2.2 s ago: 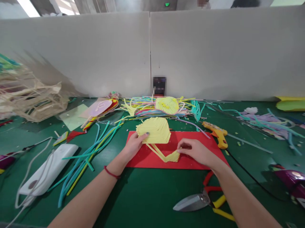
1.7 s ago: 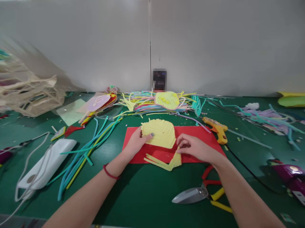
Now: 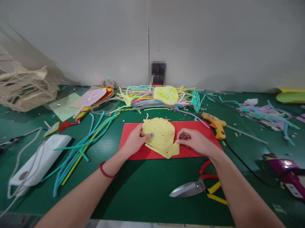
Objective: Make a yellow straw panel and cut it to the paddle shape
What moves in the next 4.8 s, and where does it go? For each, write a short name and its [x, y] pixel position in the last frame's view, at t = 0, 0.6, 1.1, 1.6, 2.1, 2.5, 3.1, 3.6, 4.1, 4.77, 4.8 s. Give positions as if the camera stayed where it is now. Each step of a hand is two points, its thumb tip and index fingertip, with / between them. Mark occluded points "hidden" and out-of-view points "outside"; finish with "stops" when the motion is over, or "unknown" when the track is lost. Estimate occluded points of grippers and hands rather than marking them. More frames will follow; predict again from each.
left hand: [155, 134]/[152, 127] [154, 134]/[152, 127] [153, 134]/[148, 121] [151, 134]/[147, 121] [148, 138]/[149, 140] [146, 138]/[149, 142] [146, 138]/[148, 141] [147, 137]/[148, 141] [163, 150]/[164, 148] stops
right hand: [176, 141]/[178, 140] [175, 141]/[178, 140] [170, 144]/[172, 144] [170, 144]/[172, 144] [171, 144]/[172, 145] [171, 144]/[172, 145] [171, 144]/[172, 144] [170, 144]/[172, 144] [172, 150]/[169, 147] stops

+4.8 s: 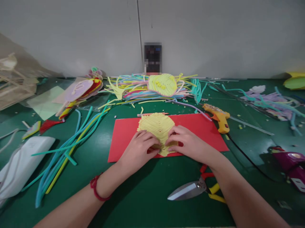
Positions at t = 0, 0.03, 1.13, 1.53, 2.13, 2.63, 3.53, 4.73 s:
left hand: [158, 149]/[160, 148] [158, 149]/[160, 149] [138, 136]/[137, 137] [138, 136]/[140, 140] [140, 137]/[141, 140] [139, 137]/[140, 140] [143, 133]/[142, 133] [162, 157]/[166, 146]
right hand: [168, 148]/[166, 147] [168, 148]/[166, 147] [167, 148]/[166, 149] [167, 148]/[165, 149] [167, 148]/[165, 149] [168, 148]/[166, 149] [167, 148]/[165, 149] [176, 136]/[174, 138]

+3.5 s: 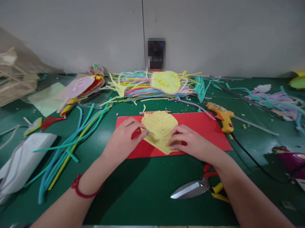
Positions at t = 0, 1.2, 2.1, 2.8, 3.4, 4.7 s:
V-shaped yellow straw piece: [167, 151] [172, 147] [171, 149] stops
left hand: [146, 131]/[145, 130] [165, 156]/[169, 144] [160, 147]/[157, 126] [148, 135]/[142, 119] [142, 127]/[143, 118] [143, 141]/[142, 142]
right hand: [170, 146]/[168, 148] [179, 135]/[177, 137] [175, 138]/[174, 139] [174, 138]/[174, 140] [179, 127]/[180, 130] [228, 116]/[229, 117]

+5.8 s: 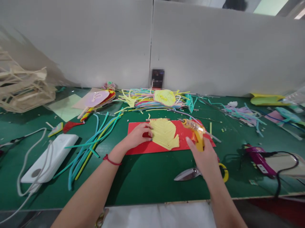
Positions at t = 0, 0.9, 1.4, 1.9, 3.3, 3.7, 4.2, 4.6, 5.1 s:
large yellow straw panel: [163, 130] [162, 131] [161, 131] [164, 132] [154, 134] [152, 129] stops
V-shaped yellow straw piece: [172, 145] [172, 145] [172, 145] [173, 147] [168, 131] stops
yellow hot glue gun: [196, 130] [189, 136] [189, 135] [191, 135] [197, 134] [193, 126] [188, 123] [185, 129] [183, 134]
left hand: [151, 139]/[151, 139] [151, 140]/[152, 135] [149, 128]/[149, 125] [153, 126]/[151, 125] [141, 142]/[139, 141] [161, 140]/[164, 141] [164, 138]/[168, 141] [162, 137]/[166, 141] [161, 135]/[168, 139]
right hand: [187, 138]/[195, 140] [181, 140]/[188, 141] [181, 140]/[187, 141] [183, 141]/[188, 142] [187, 141]/[197, 141] [188, 135]/[195, 132] [185, 133]/[190, 128] [183, 139]/[189, 133] [184, 143]/[188, 135]

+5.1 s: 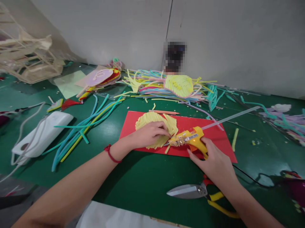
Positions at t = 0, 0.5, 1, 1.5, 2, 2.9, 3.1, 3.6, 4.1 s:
large yellow straw panel: [151, 121] [151, 121] [150, 121] [152, 128] stops
yellow hot glue gun: [192, 137] [191, 138] [191, 139] [191, 137] [193, 136] [197, 134] [197, 134] [201, 133] [206, 131]
left hand: [162, 133]/[170, 139] [162, 133]/[172, 136] [164, 133]/[169, 132] [162, 151]/[161, 152] [161, 149]/[161, 153] [164, 151]/[163, 155] [165, 151]/[163, 156] [167, 153]/[165, 156] [168, 153]/[166, 156]
right hand: [190, 149]/[198, 140] [190, 150]/[197, 140] [190, 150]/[197, 141] [189, 149]/[196, 141] [191, 148]/[199, 140] [194, 146]/[203, 139] [194, 146]/[203, 139] [199, 144]/[207, 137] [202, 143]/[211, 137]

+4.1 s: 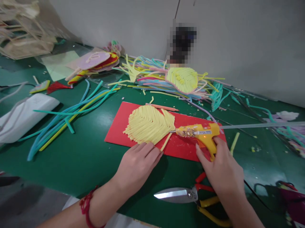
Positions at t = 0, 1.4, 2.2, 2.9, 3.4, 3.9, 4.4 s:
yellow hot glue gun: [205, 133] [223, 130] [236, 131] [238, 137] stops
left hand: [160, 153]/[157, 155] [150, 146]/[152, 146] stops
right hand: [198, 145]/[209, 139] [212, 138]/[227, 134] [223, 132]/[232, 138] [183, 140]/[178, 136] [182, 141]/[174, 137] [182, 142]/[175, 134] [176, 145]/[171, 131]

